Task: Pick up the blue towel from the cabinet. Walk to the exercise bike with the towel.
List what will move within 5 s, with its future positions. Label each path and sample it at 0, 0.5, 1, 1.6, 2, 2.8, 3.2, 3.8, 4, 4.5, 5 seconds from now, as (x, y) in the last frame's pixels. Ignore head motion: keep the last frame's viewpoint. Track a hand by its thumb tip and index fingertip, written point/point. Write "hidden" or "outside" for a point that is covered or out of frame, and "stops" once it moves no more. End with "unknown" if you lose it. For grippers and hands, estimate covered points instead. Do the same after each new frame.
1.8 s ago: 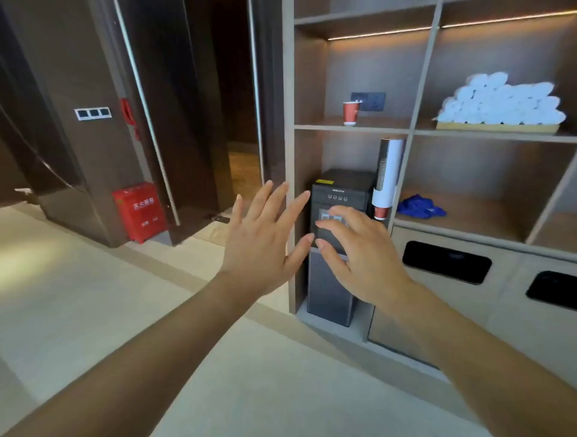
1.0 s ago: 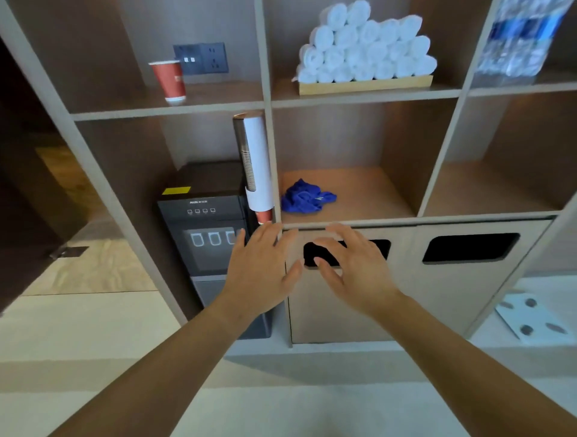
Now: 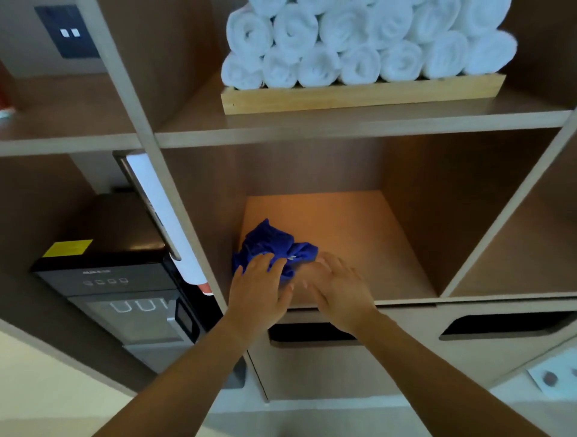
blue towel: (271, 250) (271, 250) (270, 256) (282, 288) (249, 367) hidden hidden hidden hidden hidden hidden
left hand: (290, 282)/(283, 254) (283, 265)/(280, 239) (272, 270)/(276, 244) (277, 292)/(285, 275) (230, 380)/(228, 343) unknown
right hand: (310, 284)/(308, 267) (292, 265)/(290, 252) (291, 271)/(289, 262) (297, 294)/(285, 272) (260, 341)/(237, 338) unknown

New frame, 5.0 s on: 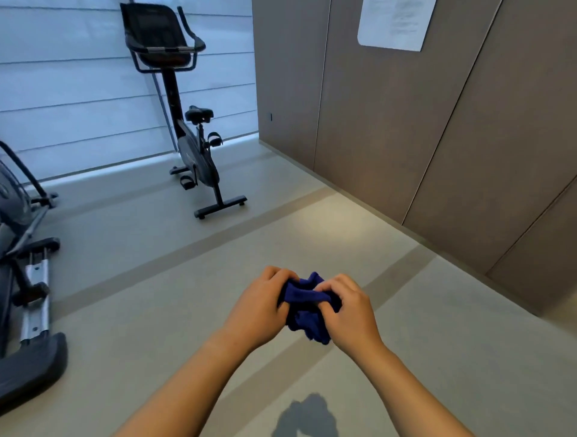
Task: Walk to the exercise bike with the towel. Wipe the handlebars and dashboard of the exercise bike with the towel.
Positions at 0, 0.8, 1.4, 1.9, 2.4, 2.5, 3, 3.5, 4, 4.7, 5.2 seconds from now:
blue towel: (307, 307) (287, 147) (293, 101) (284, 95) (268, 79) (265, 77) (249, 69) (217, 58) (200, 52) stops
left hand: (290, 296)/(303, 282) (286, 144)/(289, 144) (288, 94)/(294, 92) (279, 86)/(284, 85) (262, 72)/(267, 71) (259, 70)/(263, 69) (243, 64)/(245, 62) (211, 52)/(212, 50) (194, 43)/(191, 42) stops
right hand: (318, 297)/(312, 297) (294, 145)/(286, 140) (296, 101)/(296, 93) (289, 89)/(286, 87) (271, 75)/(268, 73) (268, 73)/(265, 70) (249, 66)/(248, 62) (217, 52)/(214, 50) (194, 40)/(193, 36) (195, 50)/(190, 42) (197, 48)/(193, 43)

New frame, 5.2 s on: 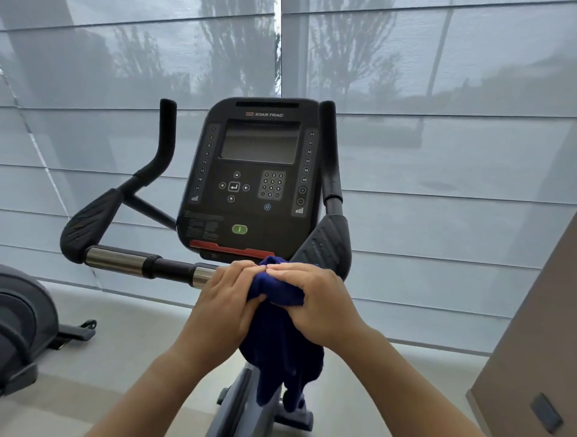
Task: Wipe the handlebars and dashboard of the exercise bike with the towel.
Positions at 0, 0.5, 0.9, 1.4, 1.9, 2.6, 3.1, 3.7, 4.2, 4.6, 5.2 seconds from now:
blue towel: (280, 329) (287, 308) (287, 327) (202, 318) (197, 306) (239, 329) (302, 296) (308, 301) (313, 297) (320, 288) (323, 278)
left hand: (263, 290)/(271, 272) (282, 291)/(291, 250) (278, 290)/(281, 251) (192, 292)/(191, 246) (186, 292)/(195, 255) (227, 274)/(241, 249) (299, 272)/(300, 231) (298, 268)/(310, 235) (308, 249)/(324, 221) (311, 242)/(328, 219) (316, 225)/(336, 200)
right hand: (277, 297)/(263, 270) (277, 294)/(280, 248) (275, 317)/(286, 245) (187, 310)/(195, 248) (205, 303)/(201, 256) (253, 278)/(239, 248) (300, 275)/(304, 232) (300, 259)/(313, 237) (318, 250)/(320, 225) (326, 243)/(323, 224) (331, 229)/(332, 205)

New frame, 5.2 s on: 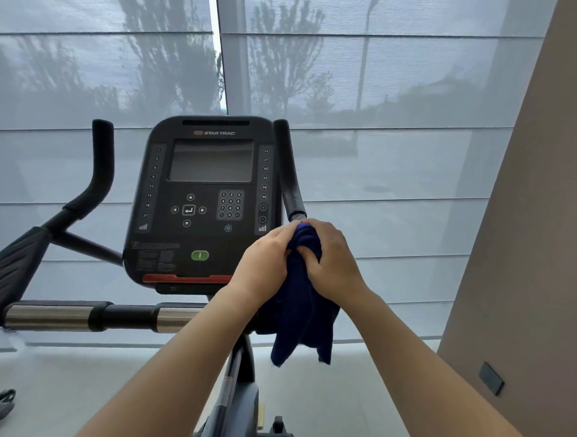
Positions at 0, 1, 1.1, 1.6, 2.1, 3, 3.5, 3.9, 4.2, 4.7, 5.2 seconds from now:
blue towel: (300, 296) (304, 242) (305, 246) (306, 239) (293, 175) (301, 209) (295, 184) (294, 193) (294, 184) (305, 211) (308, 219)
left hand: (287, 243)/(304, 217) (288, 208)/(296, 188) (291, 214)/(300, 195) (289, 205)/(304, 182) (279, 152)/(288, 120) (281, 201)/(295, 176) (272, 166)/(285, 131) (280, 193)/(294, 147) (265, 166)/(277, 125) (283, 199)/(292, 163) (280, 185)/(295, 155)
right hand: (302, 246)/(300, 222) (293, 207)/(294, 189) (296, 213)/(296, 195) (298, 201)/(294, 185) (283, 150)/(285, 120) (291, 206)/(286, 182) (286, 161)/(287, 127) (288, 179)/(293, 145) (281, 160)/(285, 125) (294, 186)/(293, 173) (292, 188)/(291, 168)

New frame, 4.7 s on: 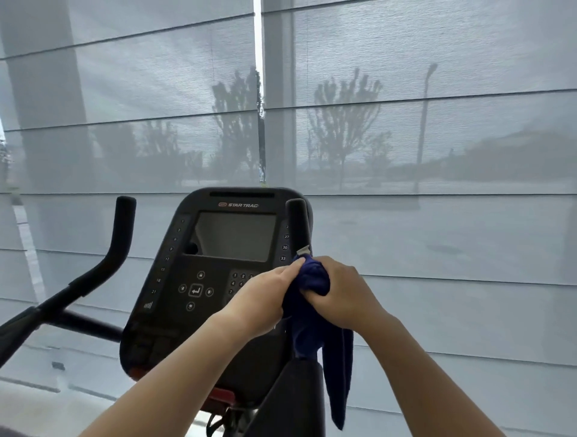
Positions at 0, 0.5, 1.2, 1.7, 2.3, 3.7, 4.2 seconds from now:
blue towel: (316, 321) (311, 344) (319, 336) (301, 253) (312, 269) outside outside
left hand: (290, 299)/(305, 252) (276, 291)/(297, 252) (306, 310)/(317, 276) (284, 242)/(297, 205) (278, 254)/(292, 226) (218, 393)/(270, 354) outside/(257, 428)
right hand: (303, 286)/(303, 267) (295, 292)/(297, 264) (307, 305)/(308, 279) (292, 241)/(300, 202) (297, 255)/(298, 221) (247, 384)/(246, 353) outside/(241, 417)

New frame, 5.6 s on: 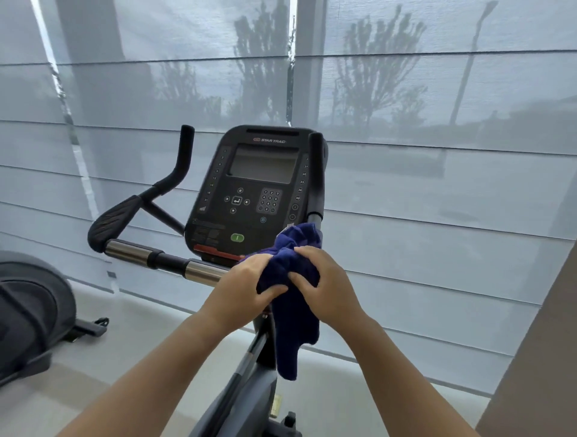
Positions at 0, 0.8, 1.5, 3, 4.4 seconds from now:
blue towel: (291, 290) (258, 299) (265, 291) (264, 278) (199, 275)
left hand: (286, 285)/(283, 259) (220, 269)/(241, 261) (258, 275)/(259, 242) (240, 287)/(244, 261) (175, 265)/(178, 255)
right hand: (291, 272)/(293, 248) (259, 283)/(262, 265) (271, 250)/(264, 246) (251, 287)/(255, 261) (196, 265)/(192, 265)

